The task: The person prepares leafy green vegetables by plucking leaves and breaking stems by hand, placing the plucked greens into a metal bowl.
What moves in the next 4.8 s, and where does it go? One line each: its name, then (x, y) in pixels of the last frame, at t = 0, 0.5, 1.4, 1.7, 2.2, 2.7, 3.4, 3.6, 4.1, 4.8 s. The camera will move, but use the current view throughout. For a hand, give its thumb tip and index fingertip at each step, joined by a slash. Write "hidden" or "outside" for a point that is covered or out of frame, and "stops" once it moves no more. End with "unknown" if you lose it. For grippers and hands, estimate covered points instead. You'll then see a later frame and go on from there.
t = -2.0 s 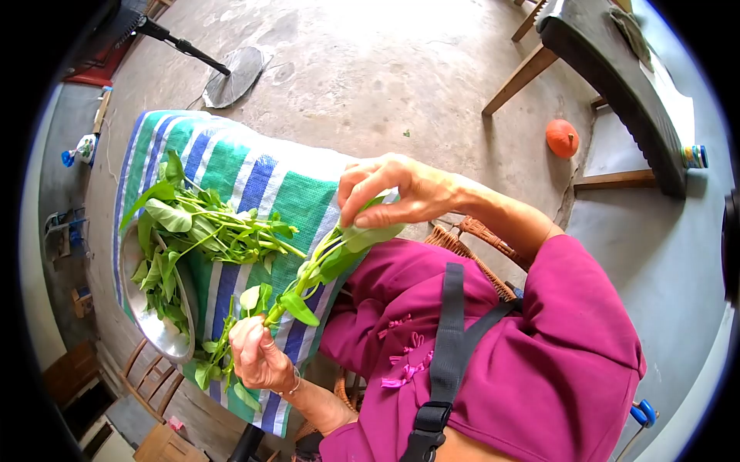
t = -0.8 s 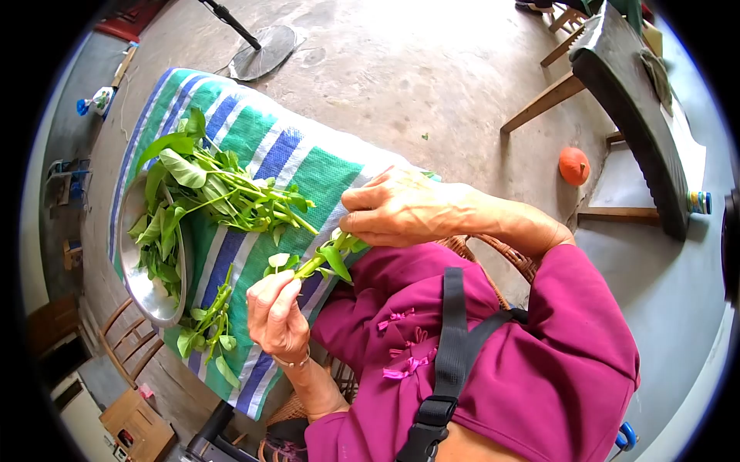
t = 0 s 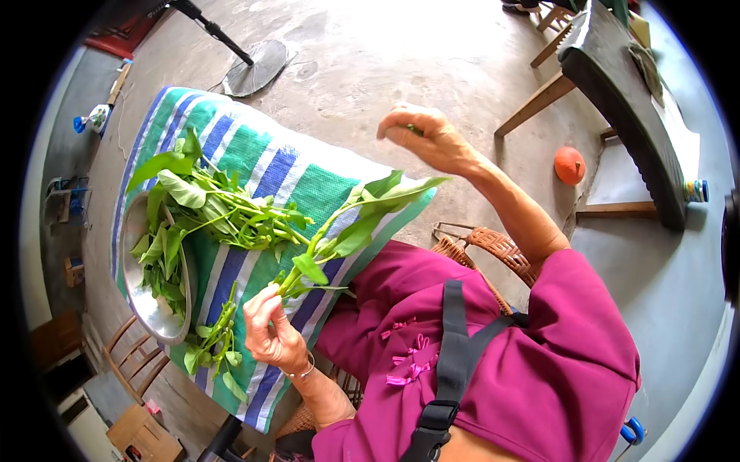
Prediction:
leafy water spinach stalk: (312, 248) (301, 249) (298, 256) (307, 258) (306, 261) (306, 259) (289, 262) (290, 262) (294, 267) (319, 274)
handful of plucked green leaves: hidden hidden hidden hidden hidden hidden (412, 195) (408, 208) (405, 235) (404, 225)
left hand: (276, 297)/(276, 297) (267, 305)/(265, 304) (262, 311)/(262, 309) (275, 308)/(277, 307) (276, 307)/(275, 306) (292, 298)/(291, 298) (264, 312)/(264, 311) (264, 314)/(262, 312) (262, 317)/(260, 316) (289, 305)/(285, 306)
right hand: (387, 136)/(380, 135) (367, 196)/(360, 193) (359, 227)/(348, 224) (362, 189)/(355, 189) (338, 208)/(327, 206) (337, 216)/(334, 214) (358, 158)/(355, 161) (344, 211)/(344, 208) (356, 239)/(357, 239) (329, 223)/(333, 221)

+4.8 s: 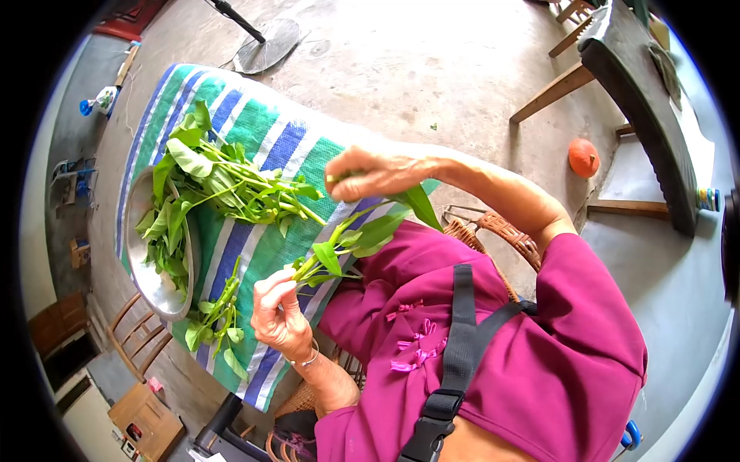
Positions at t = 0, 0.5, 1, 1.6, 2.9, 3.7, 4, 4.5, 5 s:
leafy water spinach stalk: (325, 248) (323, 250) (282, 248) (267, 246) (256, 249) (266, 254) (273, 249) (286, 256) (299, 254)
handful of plucked green leaves: (416, 201) (408, 215) (385, 124) (382, 201) (378, 181) (366, 259) (369, 265) (366, 246) (354, 271)
left hand: (293, 280)/(289, 280) (291, 281)/(287, 281) (267, 284)/(263, 283) (261, 290)/(252, 282) (257, 287)/(250, 281) (267, 288)/(264, 268) (272, 289)/(271, 265) (282, 285)/(271, 269) (293, 286)/(274, 272)
right hand: (338, 195)/(342, 194) (355, 235)/(356, 232) (359, 81)/(353, 91) (321, 198)/(324, 197) (340, 144)/(340, 150) (314, 256)/(319, 257) (320, 258)/(323, 262) (311, 240)/(309, 238) (303, 261)/(296, 251)

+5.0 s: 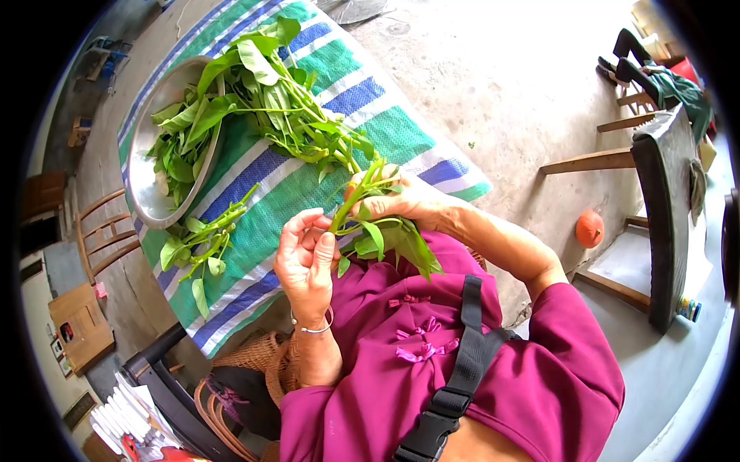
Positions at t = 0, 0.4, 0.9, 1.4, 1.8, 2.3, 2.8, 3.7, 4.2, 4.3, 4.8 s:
leafy water spinach stalk: (353, 202) (358, 205) (363, 214) (364, 214) (373, 214) (375, 211) (344, 205) (289, 205) (279, 213) (284, 216) (302, 225)
handful of plucked green leaves: (405, 241) (398, 249) (397, 256) (394, 255) (403, 253) (404, 255) (391, 255) (404, 224) (387, 230) (380, 232) (371, 251)
left hand: (331, 233)/(316, 211) (336, 235)/(323, 213) (350, 241)/(343, 217) (355, 239)/(344, 215) (363, 243)/(350, 215) (358, 244)/(348, 219) (329, 235)/(325, 212) (283, 239)/(296, 211) (288, 249)/(297, 230) (295, 251)/(301, 231) (309, 254)/(313, 233)
right hand: (359, 211)/(347, 199) (351, 233)/(342, 224) (355, 241)/(352, 234) (357, 234)/(350, 228) (367, 239)/(360, 233) (366, 245)/(359, 239) (361, 243)/(359, 247) (369, 181)/(373, 194) (342, 190)/(342, 200) (331, 192)/(332, 201) (313, 216)/(312, 222)

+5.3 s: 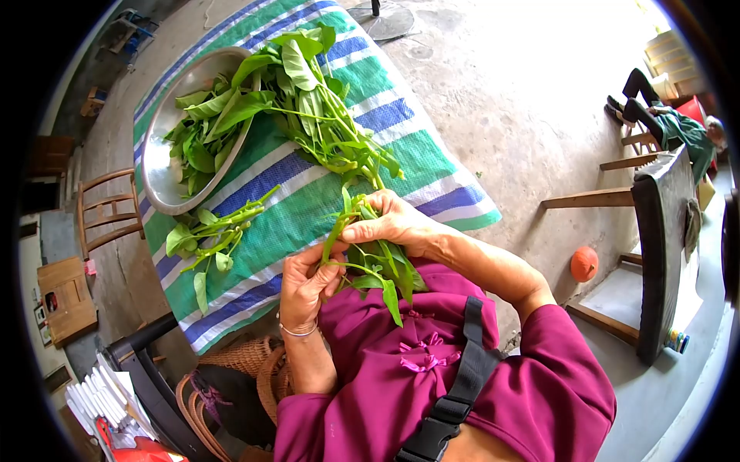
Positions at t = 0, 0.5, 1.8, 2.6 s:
leafy water spinach stalk: (335, 231) (334, 229) (202, 254) (206, 255)
handful of plucked green leaves: (394, 263) (380, 255) (295, 167) (201, 154)
left hand: (337, 262)/(343, 245) (338, 259)/(342, 242) (223, 269)/(221, 248) (214, 257)/(216, 242)
right hand: (344, 233)/(345, 232) (343, 228)/(343, 228) (271, 98)/(266, 96) (179, 156)/(174, 142)

